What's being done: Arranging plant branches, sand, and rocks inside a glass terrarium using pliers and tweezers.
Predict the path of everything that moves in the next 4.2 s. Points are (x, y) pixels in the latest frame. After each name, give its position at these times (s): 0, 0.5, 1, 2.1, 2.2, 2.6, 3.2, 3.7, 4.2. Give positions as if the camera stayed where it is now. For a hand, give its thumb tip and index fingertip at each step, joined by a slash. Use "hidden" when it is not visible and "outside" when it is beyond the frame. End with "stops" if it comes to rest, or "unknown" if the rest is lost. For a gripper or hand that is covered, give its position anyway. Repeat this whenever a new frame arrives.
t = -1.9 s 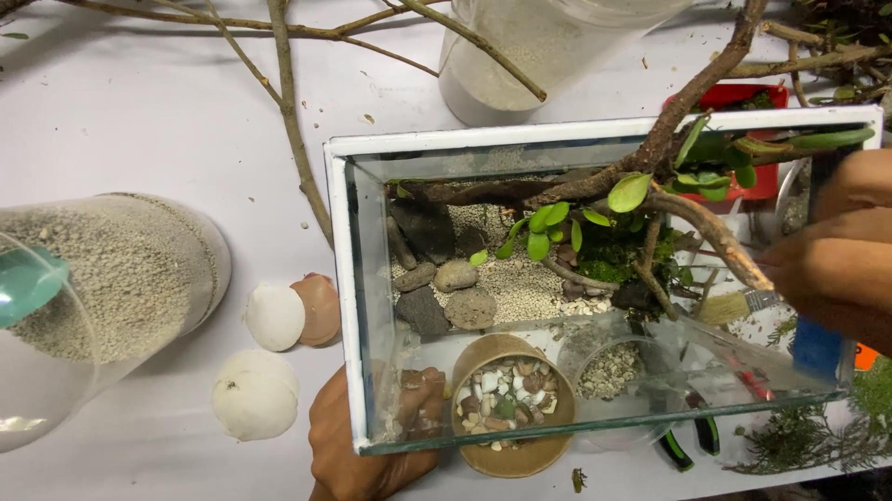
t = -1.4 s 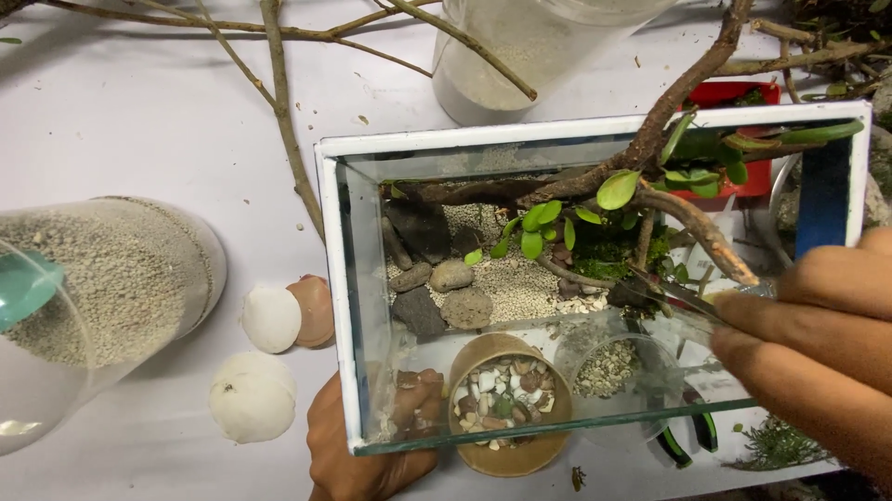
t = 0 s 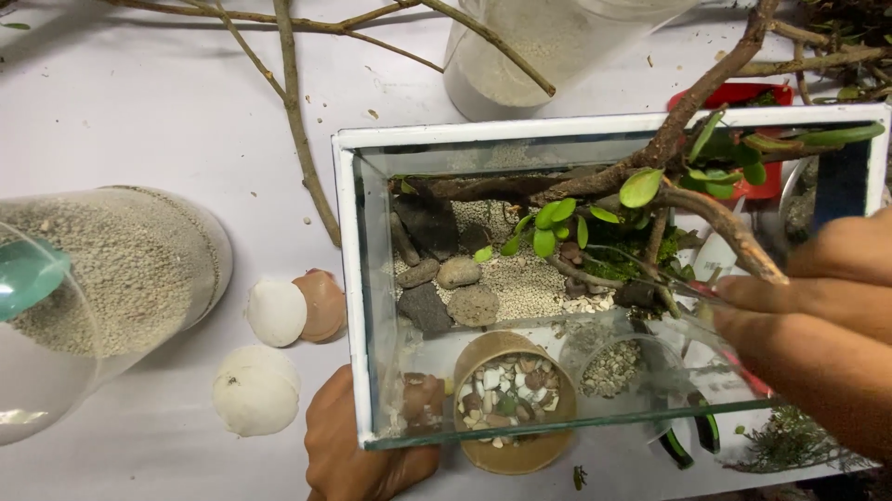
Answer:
metal tweezers: (669, 284) (718, 401) outside (738, 486) (739, 484) (728, 475) (707, 466) stops
left hand: (424, 384)/(439, 386) (737, 473)/(686, 482) outside (583, 274)/(565, 218) (553, 282)/(562, 224) (510, 290)/(576, 228) (497, 277)/(581, 247) (530, 319)/(591, 235) (532, 326)/(606, 248)

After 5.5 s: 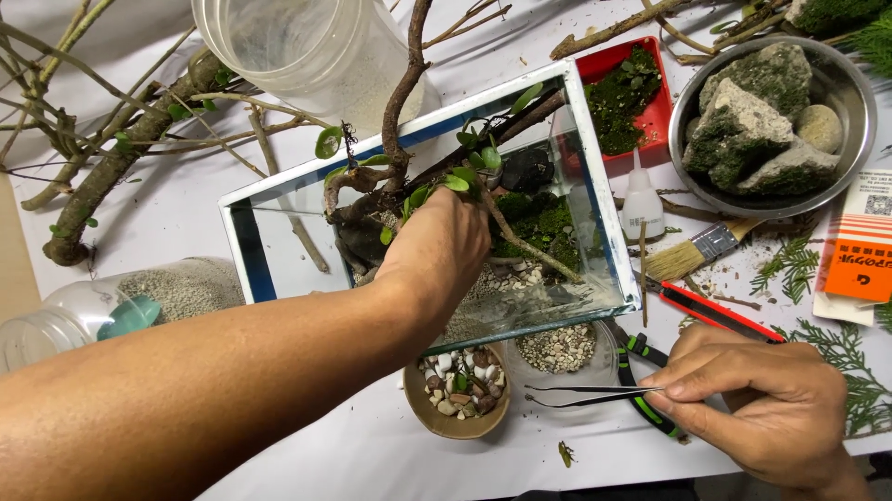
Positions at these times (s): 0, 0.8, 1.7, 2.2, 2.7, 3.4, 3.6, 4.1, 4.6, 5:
metal tweezers: (604, 395) (602, 394) (608, 392) (679, 407) (717, 365) (669, 370) (679, 367) (683, 367) (662, 364) (600, 348)
grey-green stone: hidden hidden (434, 272) (420, 495) (519, 460) (508, 441) stops
small sprig with round green leaves: (439, 186) (439, 186) (439, 186) (439, 186) (439, 186) (439, 186) (439, 186) (461, 179) (448, 191) (334, 301)
left hand: (444, 304)/(475, 224) (430, 257)/(472, 225) (405, 380)/(433, 254) (387, 455)/(347, 490) (520, 492)/(526, 483) (529, 438)/(525, 420) (391, 486)/(394, 452) (463, 236)/(453, 263) (426, 264)/(428, 281) (318, 316)/(319, 316)
right hand: (648, 400)/(667, 393) (646, 399)/(664, 390) (656, 398)/(677, 392) (762, 412)/(785, 402) (806, 374)/(828, 367) (736, 384)/(758, 370) (748, 378)/(773, 365) (750, 377)/(777, 365) (718, 371)/(754, 368) (627, 358)/(632, 352)

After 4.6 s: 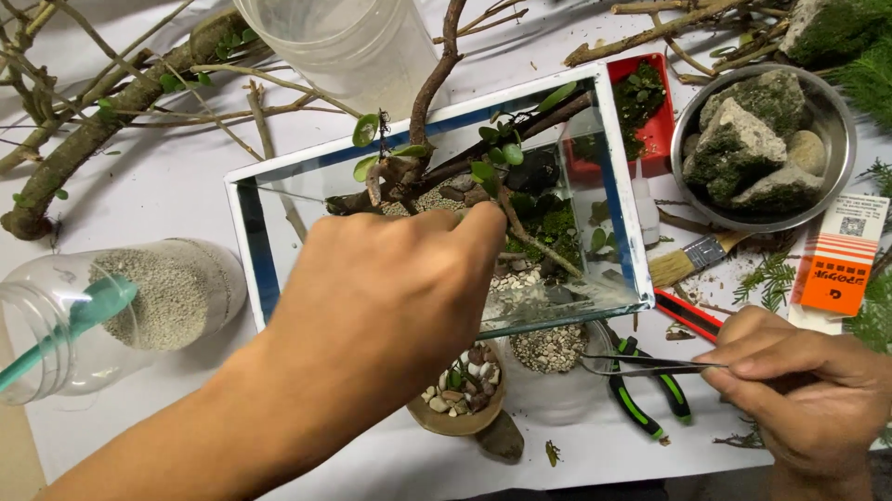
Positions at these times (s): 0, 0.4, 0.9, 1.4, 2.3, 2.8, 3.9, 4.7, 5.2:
metal tweezers: (654, 365) (599, 347) (577, 335) hidden hidden hidden hidden hidden hidden
small sprig with round green leaves: (484, 178) (379, 278) (371, 265) (364, 279) (364, 253) (364, 243) hidden hidden hidden
left hand: (445, 253)/(447, 270) (338, 298)/(340, 298) (324, 273)/(315, 260) (329, 267)/(287, 257) (288, 260)/(282, 252) (364, 244)/(351, 228) (382, 220)/(390, 202) (379, 210)/(389, 215) (380, 207)/(390, 212)
right hand: (706, 372)/(741, 371) (624, 358)/(630, 351) (604, 350)/(614, 340) (581, 347)/(590, 319) (426, 241)/(419, 234) (433, 232)/(405, 233) (455, 174)/(469, 183) (429, 221)/(443, 195) (442, 242)/(418, 161)

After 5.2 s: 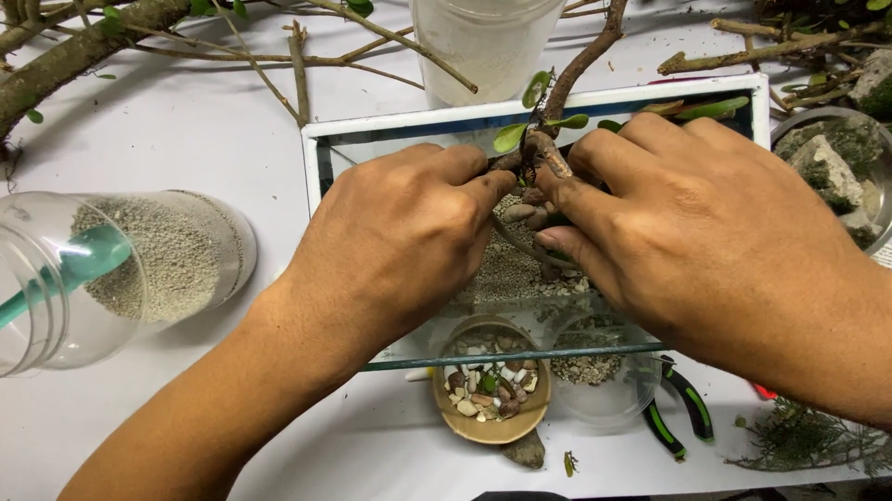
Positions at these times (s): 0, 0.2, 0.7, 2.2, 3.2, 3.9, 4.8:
left hand: (486, 191)/(492, 198) (485, 196)/(491, 200) (483, 193)/(492, 194) (454, 184)/(497, 168) (488, 183)/(463, 199) (491, 180)/(463, 200) (450, 198)/(441, 210)
right hand: (547, 240)/(537, 146) (550, 238)/(565, 169) (548, 227)/(577, 174) (562, 219)/(565, 173) (566, 238)/(569, 180) (582, 221)/(538, 177) (601, 225)/(509, 168)

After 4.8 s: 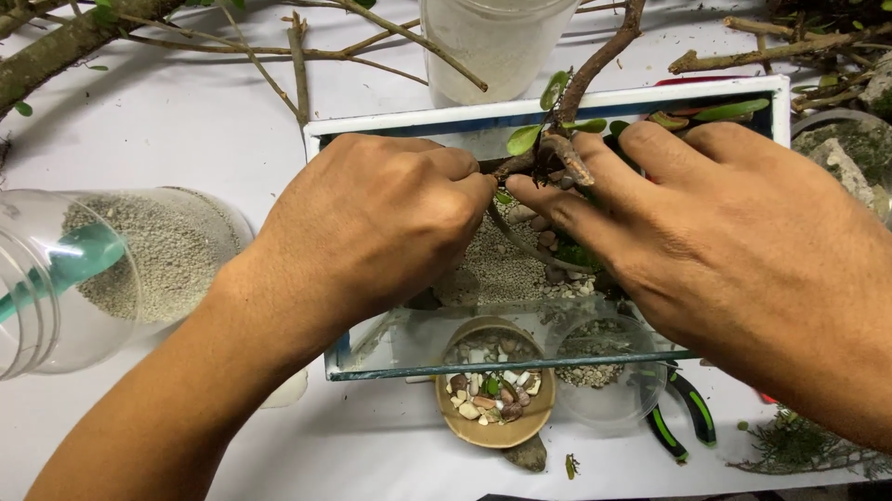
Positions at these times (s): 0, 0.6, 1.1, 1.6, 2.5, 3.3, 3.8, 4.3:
small sprig with round green leaves: (502, 198) (499, 195) (496, 195) (497, 190) hidden (477, 177) (477, 180) (481, 184)
left hand: (450, 199)/(442, 211) (442, 198)/(436, 210) (431, 188)/(441, 188) (452, 175)/(449, 195) (425, 197)/(471, 163) (411, 210)/(425, 198) (416, 235)/(429, 188) (422, 178)/(431, 182)
right hand: (606, 229)/(513, 169) (606, 234)/(516, 170) (605, 244)/(516, 170) (607, 232)/(513, 168) (611, 243)/(535, 181) (609, 245)/(517, 176) (616, 248)/(567, 206) (614, 242)/(516, 172)

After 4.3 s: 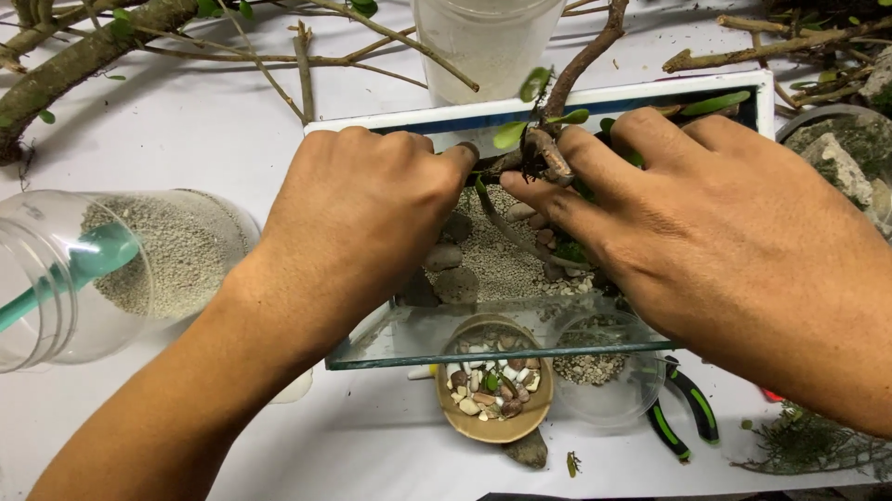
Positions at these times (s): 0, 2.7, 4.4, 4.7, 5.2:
metal tweezers: hidden hidden hidden (571, 238) (523, 213)
small sprig with round green leaves: (481, 185) (452, 171) stops
left hand: (421, 179)/(429, 182) outside (436, 381)/(424, 348) (439, 382)/(424, 346) (441, 358)/(399, 348)
right hand: (607, 238)/(510, 171) (711, 424)/(760, 467) unknown

